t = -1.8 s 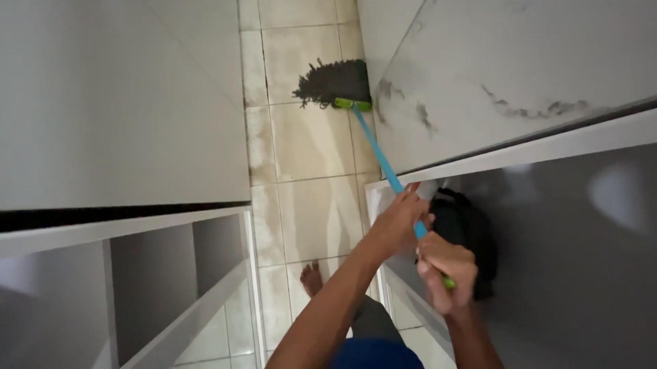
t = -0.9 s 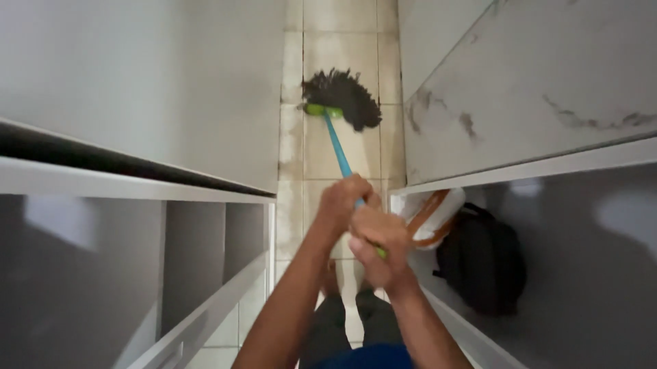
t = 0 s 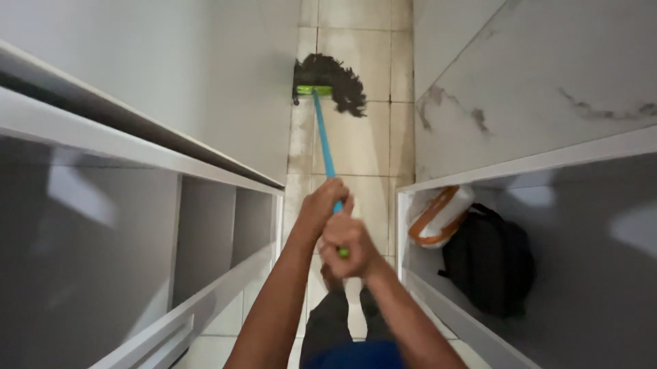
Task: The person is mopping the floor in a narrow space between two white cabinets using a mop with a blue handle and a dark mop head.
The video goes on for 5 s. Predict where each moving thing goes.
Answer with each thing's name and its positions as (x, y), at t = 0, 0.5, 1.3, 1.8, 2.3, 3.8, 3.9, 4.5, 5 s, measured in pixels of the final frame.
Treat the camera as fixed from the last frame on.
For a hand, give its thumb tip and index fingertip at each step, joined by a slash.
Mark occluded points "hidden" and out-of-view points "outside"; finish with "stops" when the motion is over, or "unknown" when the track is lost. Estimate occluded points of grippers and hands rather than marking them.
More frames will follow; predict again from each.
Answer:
mop with blue handle and dark head: (324, 144) (317, 153) (318, 158) (348, 178) (359, 232) (316, 280) (317, 285) (326, 291) (321, 238)
left hand: (349, 201)/(343, 201) (345, 207)/(333, 214) (343, 207)/(333, 212) (373, 236)/(367, 236) (397, 293)/(390, 290) (340, 320)/(334, 325) (340, 326)/(330, 335) (362, 301)/(347, 313) (346, 278)/(336, 287)
right hand: (328, 247)/(335, 250) (315, 261)/(335, 267) (314, 254)/(329, 259) (352, 281)/(358, 287) (397, 355)/(413, 357) outside outside outside (315, 356)/(331, 366)

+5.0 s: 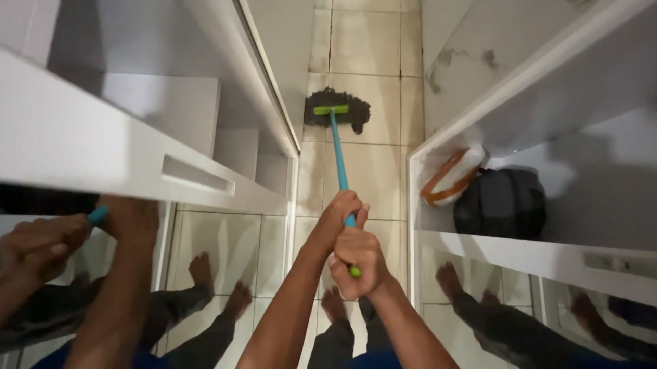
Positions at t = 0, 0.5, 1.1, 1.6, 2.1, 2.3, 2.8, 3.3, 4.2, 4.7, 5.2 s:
mop with blue handle and dark head: (339, 156) (342, 89) (343, 87) (336, 159) (328, 179) (324, 185) (326, 196) (335, 203) (388, 164) (407, 128) (414, 110)
left hand: (361, 208)/(352, 215) (367, 151)/(358, 156) (372, 159)/(363, 159) (356, 218)/(353, 223) (348, 233)/(340, 239) (345, 235)/(338, 242) (344, 259)/(339, 262) (352, 273)/(342, 278) (417, 244)/(404, 238) (433, 211)/(423, 206) (429, 186)/(419, 179)
right hand: (335, 257)/(351, 266) (345, 178)/(358, 187) (357, 176)/(369, 184) (342, 259)/(353, 266) (324, 277)/(337, 286) (323, 296)/(337, 305) (320, 315)/(332, 324) (319, 345)/(332, 351) (399, 271)/(420, 282) (430, 223)/(434, 232) (415, 177)/(431, 185)

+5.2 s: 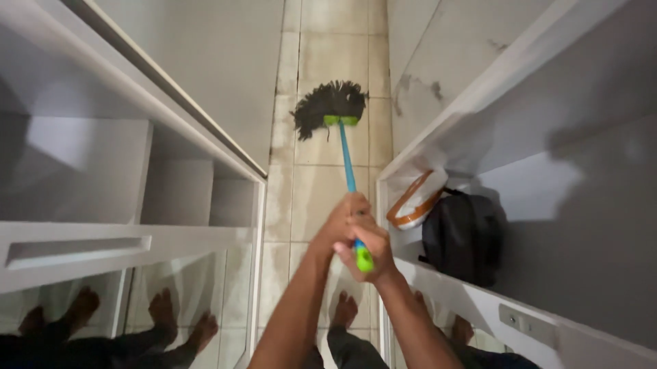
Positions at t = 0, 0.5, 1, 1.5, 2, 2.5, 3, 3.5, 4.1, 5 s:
mop with blue handle and dark head: (347, 161) (329, 143) (302, 136) (315, 109) (340, 38) (340, 58) (326, 130) (335, 177) (351, 255) (350, 248)
left hand: (375, 229)/(365, 222) (361, 215)/(354, 212) (328, 209)/(315, 213) (335, 183)/(327, 184) (360, 98)/(360, 102) (363, 121)/(360, 129) (352, 207)/(356, 204) (359, 245)/(351, 239) (376, 307)/(373, 304) (371, 287)/(370, 284)
right hand: (341, 240)/(357, 246) (326, 223)/(335, 237) (280, 235)/(294, 248) (293, 190)/(304, 201) (335, 102)/(340, 112) (338, 124)/(345, 135) (318, 203)/(325, 216) (325, 250)/(334, 261) (346, 352)/(352, 358) (342, 330)/(349, 343)

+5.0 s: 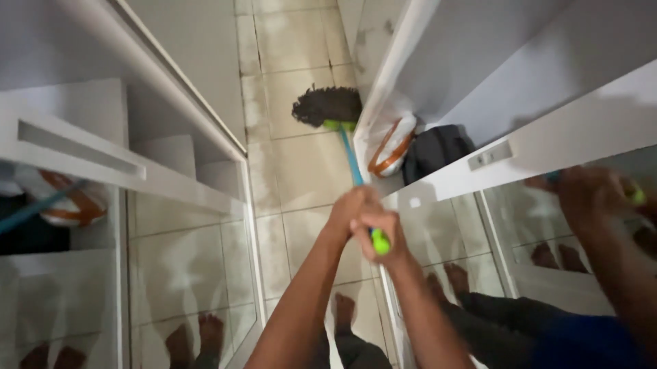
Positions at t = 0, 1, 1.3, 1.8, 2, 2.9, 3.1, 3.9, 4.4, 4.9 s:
mop with blue handle and dark head: (351, 160) (315, 200) (307, 167) (304, 202) (298, 183) (279, 146) (271, 120) (261, 189) (266, 191) (269, 185)
left hand: (378, 206)/(376, 205) (356, 256)/(346, 261) (345, 228)/(340, 230) (346, 260)/(336, 267) (335, 246)/(331, 247) (319, 211)/(314, 214) (305, 174)/(305, 179) (306, 240)/(300, 243) (306, 248)/(305, 250) (295, 233)/(297, 234)
right hand: (356, 221)/(365, 232) (326, 300)/(344, 304) (314, 246)/(328, 251) (313, 310)/(331, 315) (306, 280)/(318, 286) (294, 242)/(305, 242) (286, 208)/(294, 208) (272, 282)/(285, 282) (280, 291)/(285, 290) (274, 287)/(277, 287)

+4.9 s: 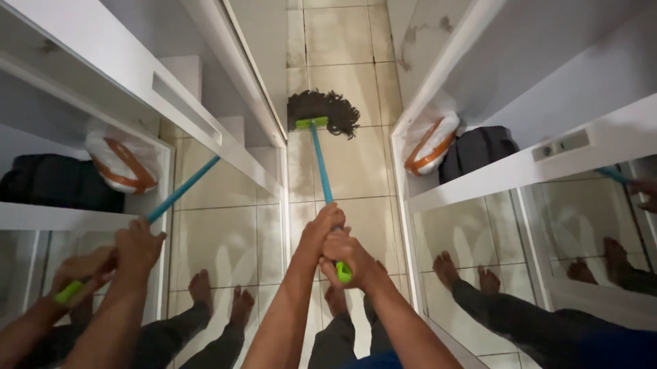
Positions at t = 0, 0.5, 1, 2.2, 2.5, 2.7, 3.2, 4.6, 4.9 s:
mop with blue handle and dark head: (321, 166) (374, 183) (385, 149) (393, 166) (376, 172) (358, 190) (326, 173) (340, 218) (350, 257)
left hand: (338, 217)/(339, 218) (405, 242)/(402, 238) (408, 218)/(402, 217) (423, 238)/(422, 230) (399, 243)/(397, 241) (391, 252)/(383, 251) (356, 238)/(353, 237) (367, 273)/(364, 274) (387, 311)/(386, 310)
right hand: (324, 262)/(328, 262) (381, 270)/(391, 276) (388, 239)/(403, 244) (415, 251)/(428, 257) (380, 263)/(396, 268) (368, 284)/(385, 290) (338, 268)/(344, 270) (355, 320)/(363, 323) (377, 365)/outside

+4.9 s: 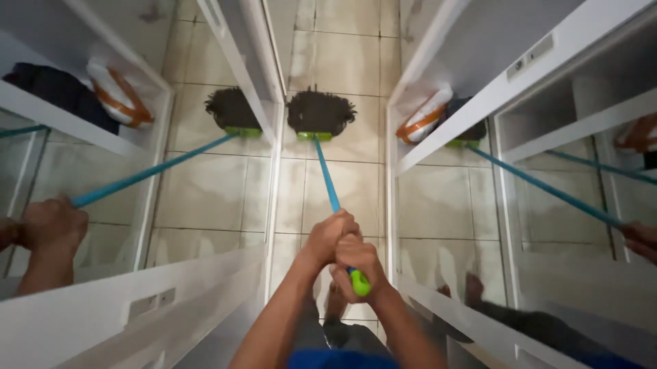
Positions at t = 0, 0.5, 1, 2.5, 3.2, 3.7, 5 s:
mop with blue handle and dark head: (326, 177) (310, 154) (311, 166) (365, 188) (381, 185) (390, 170) (388, 162)
left hand: (356, 238)/(355, 237) (326, 220)/(327, 216) (344, 231)/(338, 234) (388, 254)/(382, 255) (406, 251)/(398, 253) (421, 253)/(421, 248) (404, 235)/(402, 235)
right hand: (337, 269)/(349, 273) (307, 249)/(310, 248) (316, 265)/(328, 266) (365, 289)/(376, 295) (384, 279)/(395, 287) (405, 276)/(420, 282) (395, 253)/(405, 258)

